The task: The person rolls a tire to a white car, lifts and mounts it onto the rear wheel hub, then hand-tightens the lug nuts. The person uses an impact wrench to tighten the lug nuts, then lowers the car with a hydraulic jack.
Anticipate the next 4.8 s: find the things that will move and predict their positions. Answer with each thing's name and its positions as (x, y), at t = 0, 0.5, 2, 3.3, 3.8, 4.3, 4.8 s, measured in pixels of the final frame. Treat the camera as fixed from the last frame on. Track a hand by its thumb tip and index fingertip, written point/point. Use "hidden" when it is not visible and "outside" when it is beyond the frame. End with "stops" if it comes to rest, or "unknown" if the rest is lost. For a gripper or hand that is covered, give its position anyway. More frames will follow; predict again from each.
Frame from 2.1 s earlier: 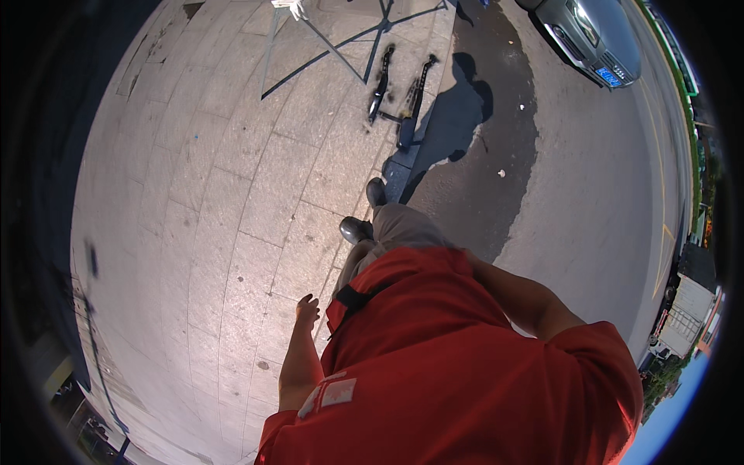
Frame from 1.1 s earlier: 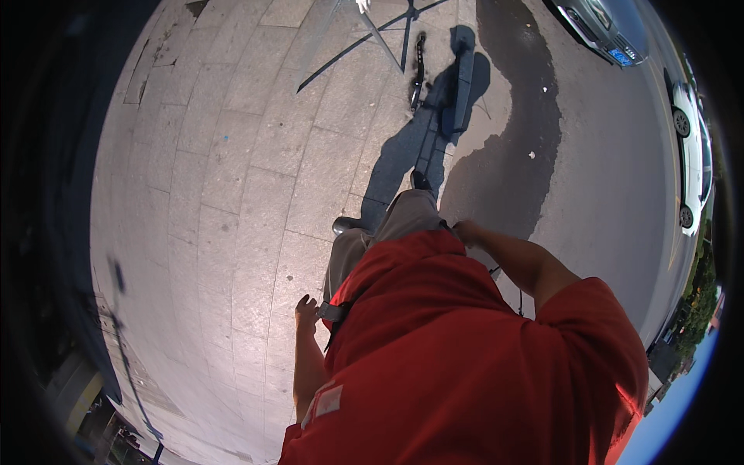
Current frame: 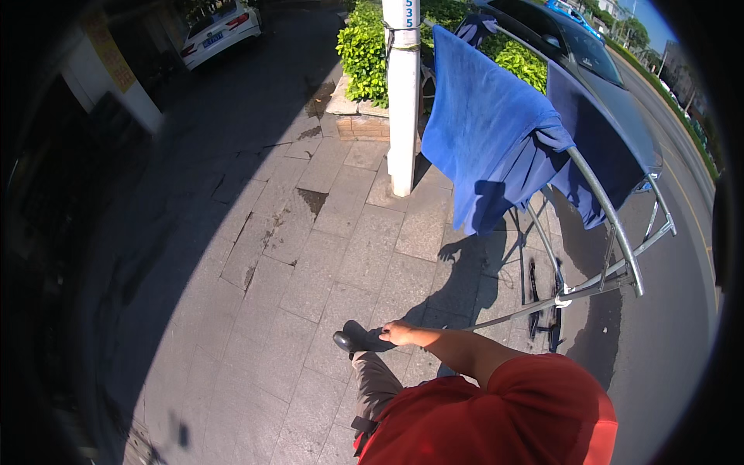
left hand: (350, 437)/(348, 435) (244, 262)/(243, 260) (260, 81)/(260, 85) (271, 41)/(270, 43) (286, 16)/(286, 17) (280, 24)/(280, 25) (284, 10)/(283, 12)
right hand: (383, 337)/(388, 332) (392, 238)/(401, 248) (316, 62)/(318, 64) (308, 17)/(310, 18) (310, 16)/(311, 17) (304, 6)/(305, 8) (308, 7)/(309, 8)

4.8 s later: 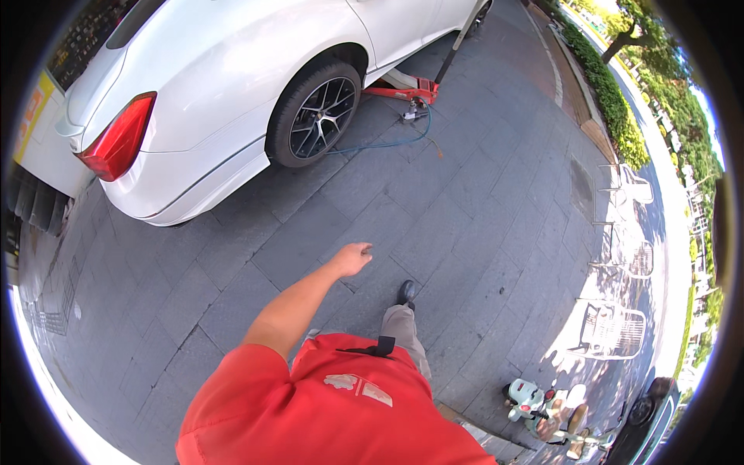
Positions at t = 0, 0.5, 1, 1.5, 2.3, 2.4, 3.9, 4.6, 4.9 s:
silver pneumatic impact wrench: (412, 115) (412, 115) (412, 115) (410, 119) (383, 123) (379, 125) (351, 141) (343, 143) (342, 144)
blue air hose: (389, 144) (389, 144) (389, 144) (389, 144) (384, 160) (373, 161) (383, 159) (381, 163) (379, 164)
left hand: (365, 262)/(364, 250) (369, 240)/(362, 239) (409, 147)/(405, 149) (396, 131)/(388, 128) (392, 119)/(387, 115) (387, 120)/(384, 117) (325, 123)/(333, 122) stops
right hand: (417, 411)/(414, 413) (509, 202)/(509, 206) (431, 132)/(435, 132) (417, 113)/(419, 112) (394, 121)/(394, 121) (390, 122)/(390, 122) (361, 130)/(351, 127) (353, 136)/(345, 130) (353, 136)/(345, 131)

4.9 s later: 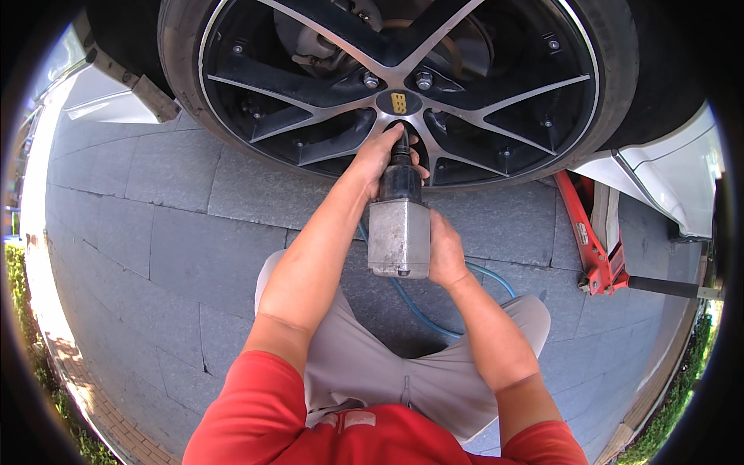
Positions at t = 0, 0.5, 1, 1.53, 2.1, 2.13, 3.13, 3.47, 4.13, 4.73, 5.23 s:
silver pneumatic impact wrench: (399, 217) (399, 217) (399, 211) (398, 209) (422, 220) (422, 220) (415, 193) (413, 192) (436, 218) (428, 206) (428, 209)
blue air hose: (418, 313) (414, 308) (413, 308) (410, 305) (415, 313) (415, 312) (397, 310) stops
left hand: (398, 124)/(414, 141) (400, 123)/(413, 141) (399, 120)/(412, 138) (396, 119)/(411, 137) (411, 99)/(442, 120) (413, 98)/(442, 119) (413, 79)/(436, 100) (411, 78)/(436, 99) (428, 117)/(447, 137) (429, 108)/(445, 131) (429, 111)/(445, 136)
right hand: (425, 238)/(424, 209) (423, 239)/(423, 209) (426, 233)/(427, 203) (426, 231)/(425, 201) (443, 246)/(449, 206) (440, 246)/(449, 205) (426, 235)/(442, 189) (436, 231)/(445, 190) (459, 243)/(461, 206) (451, 232)/(454, 199) (453, 238)/(457, 203)

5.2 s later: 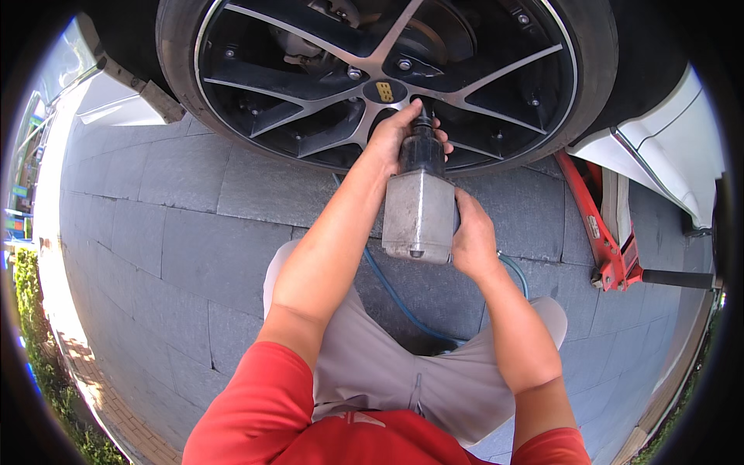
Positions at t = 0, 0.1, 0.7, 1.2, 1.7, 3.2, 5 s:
silver pneumatic impact wrench: (420, 195) (418, 213) (370, 190) (368, 182) (369, 203) (354, 195) (424, 191)
blue air hose: (401, 305) (397, 304) (371, 304) (362, 302) (367, 308) (377, 298) (399, 312)
left hand: (416, 99)/(435, 123) (412, 108)/(428, 133) (352, 81)/(378, 98) (350, 76)/(380, 93) (354, 96)/(376, 116) (343, 108)/(373, 123) (421, 99)/(433, 120)
right hand: (449, 226)/(452, 190) (447, 235)/(449, 198) (382, 225)/(393, 179) (386, 214)/(393, 174) (397, 229)/(401, 188) (386, 221)/(389, 185) (431, 203)/(427, 187)

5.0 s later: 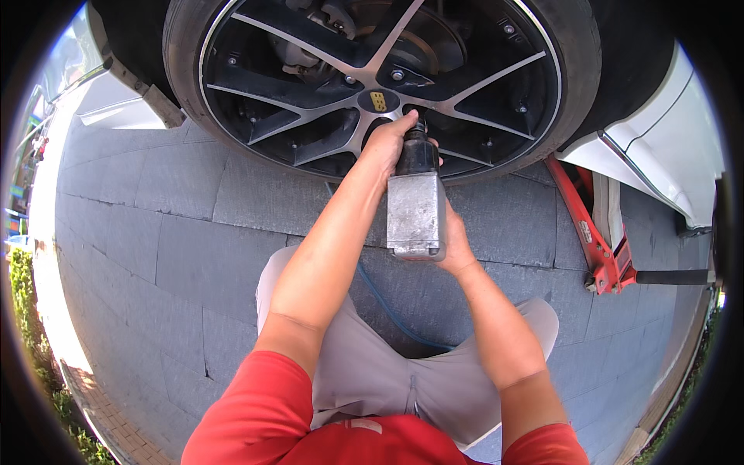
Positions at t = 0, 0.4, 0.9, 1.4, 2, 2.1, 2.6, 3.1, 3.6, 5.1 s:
silver pneumatic impact wrench: (416, 198) (415, 199) (399, 214) (408, 189) (401, 187) (402, 187) (367, 216) (360, 185) (359, 187) (393, 206)
blue air hose: (393, 316) (390, 310) (394, 320) (379, 308) (381, 301) (380, 305) (377, 323) (355, 302) (357, 302) (370, 307)
left hand: (413, 109)/(425, 129) (409, 110)/(426, 129) (378, 109)/(414, 131) (389, 85)/(417, 111) (389, 83)/(416, 106) (389, 81)/(416, 105) (345, 106)/(376, 127) (347, 84)/(369, 104) (346, 83)/(371, 101) (381, 124)/(404, 142)
right hand: (424, 209)/(419, 194) (434, 196)/(415, 196) (410, 248)/(419, 208) (414, 231)/(423, 181) (395, 223)/(409, 187) (398, 222)/(410, 186) (381, 250)/(390, 204) (364, 227)/(379, 178) (351, 221)/(363, 181) (410, 226)/(414, 206)

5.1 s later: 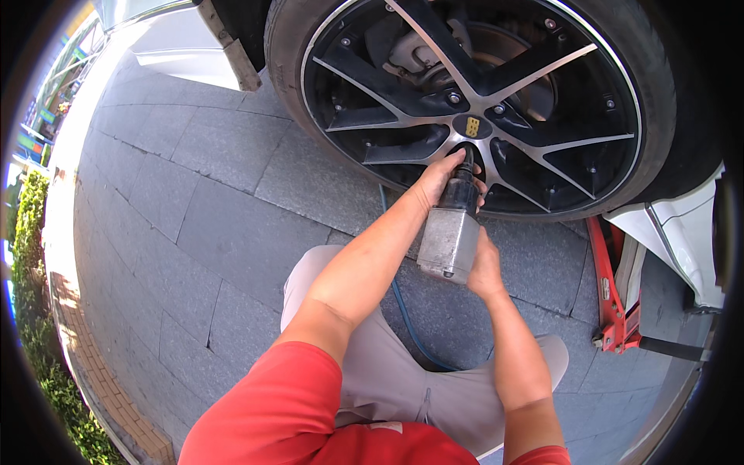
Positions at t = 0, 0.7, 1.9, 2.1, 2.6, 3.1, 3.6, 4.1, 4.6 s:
silver pneumatic impact wrench: (452, 228) (440, 242) outside outside hidden hidden outside (372, 363) (398, 359)
blue air hose: (407, 320) (417, 327) (455, 349) (450, 357) hidden hidden hidden (259, 297) (304, 243)
left hand: (462, 147)/(479, 170) (456, 163)/(464, 185) (262, 425)/(301, 440) outside unknown
right hand: (461, 250)/(469, 231) (456, 268)/(462, 239) outside outside unknown

